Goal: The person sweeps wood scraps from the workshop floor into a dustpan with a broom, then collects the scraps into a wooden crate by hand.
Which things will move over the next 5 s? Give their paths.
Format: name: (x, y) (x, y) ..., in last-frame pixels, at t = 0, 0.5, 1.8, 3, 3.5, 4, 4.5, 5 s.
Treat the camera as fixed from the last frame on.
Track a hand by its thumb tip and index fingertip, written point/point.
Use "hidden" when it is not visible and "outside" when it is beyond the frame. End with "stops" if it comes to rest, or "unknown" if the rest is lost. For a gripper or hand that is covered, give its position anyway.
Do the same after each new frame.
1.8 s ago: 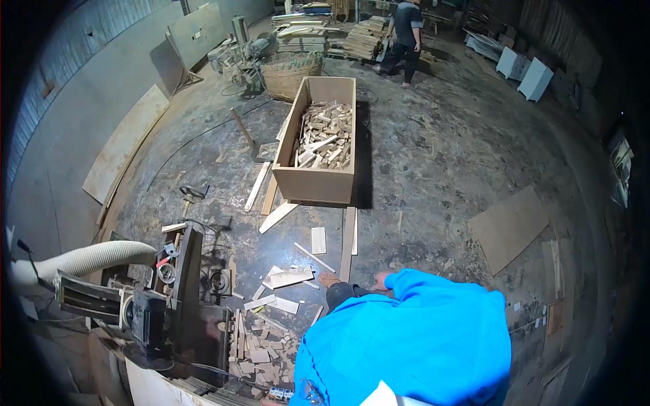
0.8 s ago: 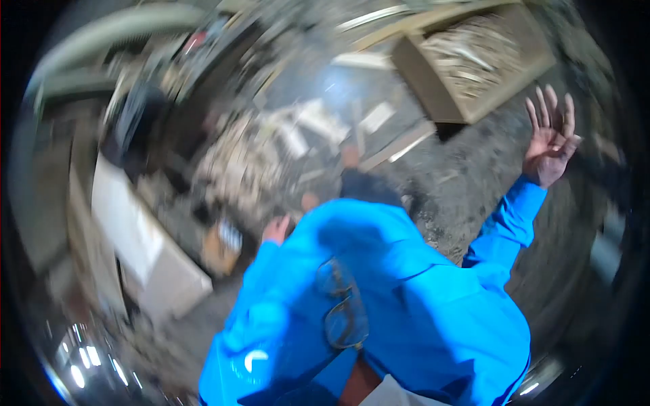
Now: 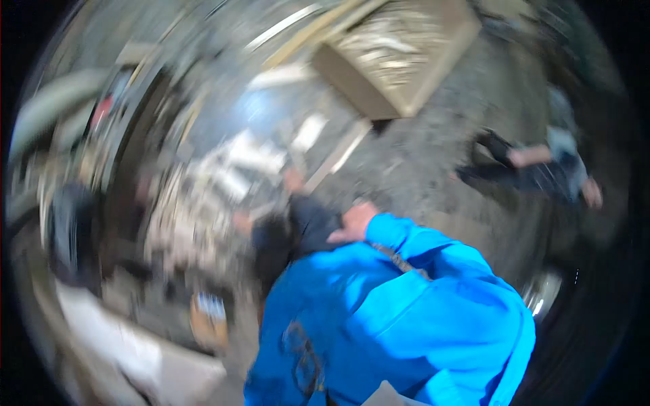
wide pale wooden planks: (256, 155) (256, 155) (256, 155) (252, 153) (250, 157) (240, 150) (247, 151) (253, 148)
short flat board with dark mark: (234, 184) (234, 184) (234, 184) (232, 177) (232, 177) (237, 177) (245, 171) (241, 153)
left hand: (270, 286)/(265, 290) (236, 253)/(232, 255) (257, 217)/(253, 220) (237, 178)/(225, 187) (237, 175)/(226, 184) (237, 175)/(234, 177) (241, 173)/(240, 174) (239, 155)/(241, 156)
right hand: (333, 240)/(355, 228) (330, 276)/(342, 269) (350, 253)/(357, 250) (263, 155)/(261, 142) (253, 157)/(252, 149) (241, 153)/(242, 139) (245, 153)/(244, 151) (248, 147)/(248, 141)

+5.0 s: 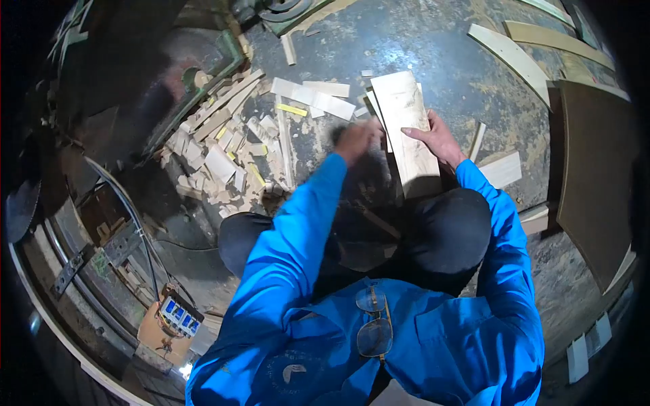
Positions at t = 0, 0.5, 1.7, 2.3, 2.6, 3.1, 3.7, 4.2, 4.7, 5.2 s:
wide pale wooden planks: (408, 132) (515, 148) hidden hidden hidden hidden hidden hidden hidden hidden
narrow pale wooden slats: (313, 98) (324, 102) (369, 132) (417, 154) (413, 150) (458, 147) hidden hidden hidden hidden
rectangular pale wooden board: (501, 170) (501, 170) (506, 166) (453, 147) (437, 143) (484, 125) hidden hidden hidden hidden
small pale wooden block: (220, 163) (220, 163) (220, 163) (220, 163) (220, 163) (220, 163) (220, 163) (213, 154) (220, 158) (256, 170)
left hand: (376, 126)/(378, 130) (322, 111)/(339, 85) (388, 127)/(382, 121) (428, 168)/(408, 157) (424, 163)/(409, 156) (468, 120)/(468, 118) unknown
right hand: (406, 129)/(411, 115) (494, 142)/(498, 130) (512, 165)/(507, 171) (451, 154)/(463, 154) (451, 142)/(437, 143) (492, 131)/(482, 108) unknown

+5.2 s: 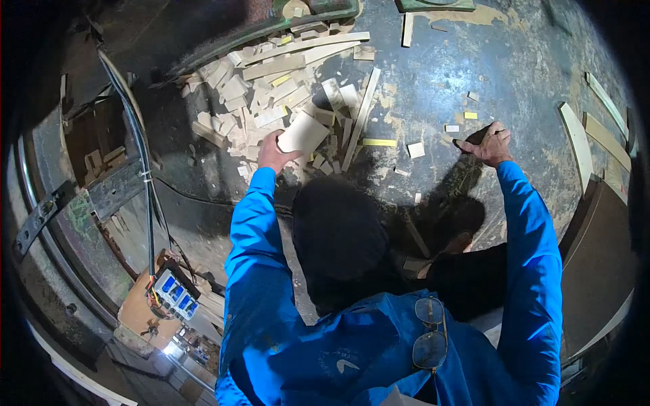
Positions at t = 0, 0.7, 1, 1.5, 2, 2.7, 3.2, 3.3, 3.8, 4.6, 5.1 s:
small pale wooden block: (303, 136) (315, 141) (318, 137) (308, 114) (315, 118) (322, 124) (356, 130) (365, 130) (483, 136) hidden hidden
left hand: (300, 153)/(282, 133) (312, 152)/(300, 150) (313, 150)/(309, 143) (295, 114)/(281, 81) (306, 121)/(279, 91) (321, 128)/(301, 104) (358, 136)/(350, 123) (366, 138)/(361, 124) (510, 138)/(503, 136) unknown

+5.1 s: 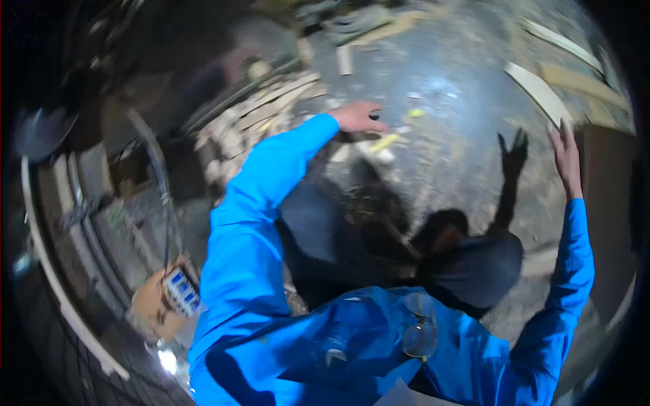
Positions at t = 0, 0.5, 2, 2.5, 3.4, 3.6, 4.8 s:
bunch of long wooden strips: (276, 101) (276, 101) (291, 101) (298, 110) (331, 122) (337, 130) (351, 137)
long narrow wooden strip: (341, 143) (341, 143) (341, 143) (341, 143) (376, 132) (378, 139) (364, 145)
left hand: (380, 131)/(372, 109) (271, 185)/(252, 196) (283, 132)/(271, 111) (303, 133)/(293, 121) (332, 131)/(333, 128) (340, 137)/(336, 135) (360, 139)/(362, 141)
right hand: (550, 129)/(559, 118) (422, 127)/(443, 99) (408, 140)/(442, 104) (407, 131)/(444, 104) (372, 123)/(393, 125) (368, 126)/(380, 136) (377, 135)/(367, 138)

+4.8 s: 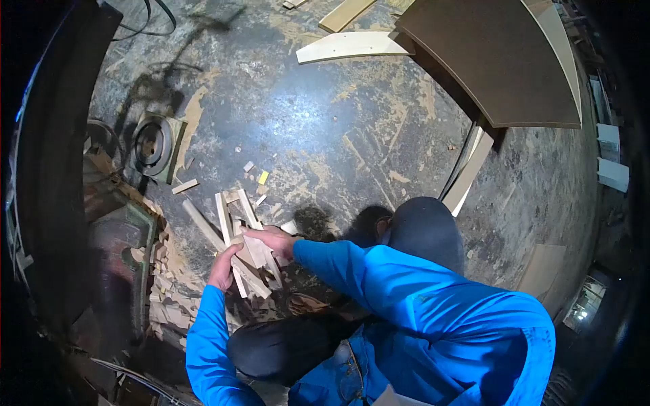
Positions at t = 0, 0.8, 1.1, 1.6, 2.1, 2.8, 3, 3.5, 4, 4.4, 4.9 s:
long narrow wooden strip: (258, 233) (597, 118) hidden hidden hidden hidden hidden hidden hidden hidden hidden

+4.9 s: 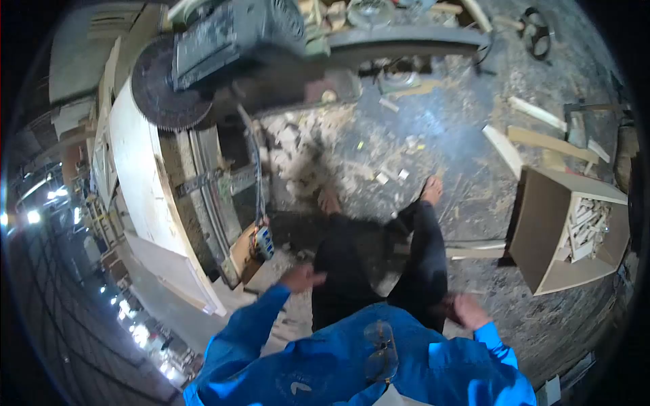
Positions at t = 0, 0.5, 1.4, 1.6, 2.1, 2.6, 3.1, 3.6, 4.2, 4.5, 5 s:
short thick wooden stick: hidden (276, 156) (265, 159) (264, 155) (265, 146) (274, 132) (317, 140) (281, 179) (332, 150) (299, 138) (330, 135)
pile of small wood scraps: (300, 154) (300, 154) (300, 154) (300, 154) (300, 154) (300, 154) (337, 157) (335, 156) (353, 151) stops
left hand: (325, 278)/(310, 281) (309, 168)/(298, 160) (276, 164)/(272, 170) (275, 159)/(275, 164) (273, 154)/(272, 156) (279, 144)/(275, 143) (313, 155)/(310, 151) (290, 190)/(287, 191) (332, 165)/(328, 162) (304, 151)/(300, 150) (330, 152)/(326, 147)
right hand: (438, 307)/(447, 305) (387, 219)/(391, 213) (376, 199)/(382, 197) (375, 198)/(382, 197) (377, 196)/(384, 196) (376, 193)/(382, 193) (377, 198)/(380, 195) (387, 200)/(387, 193) (390, 200)/(393, 192) stops

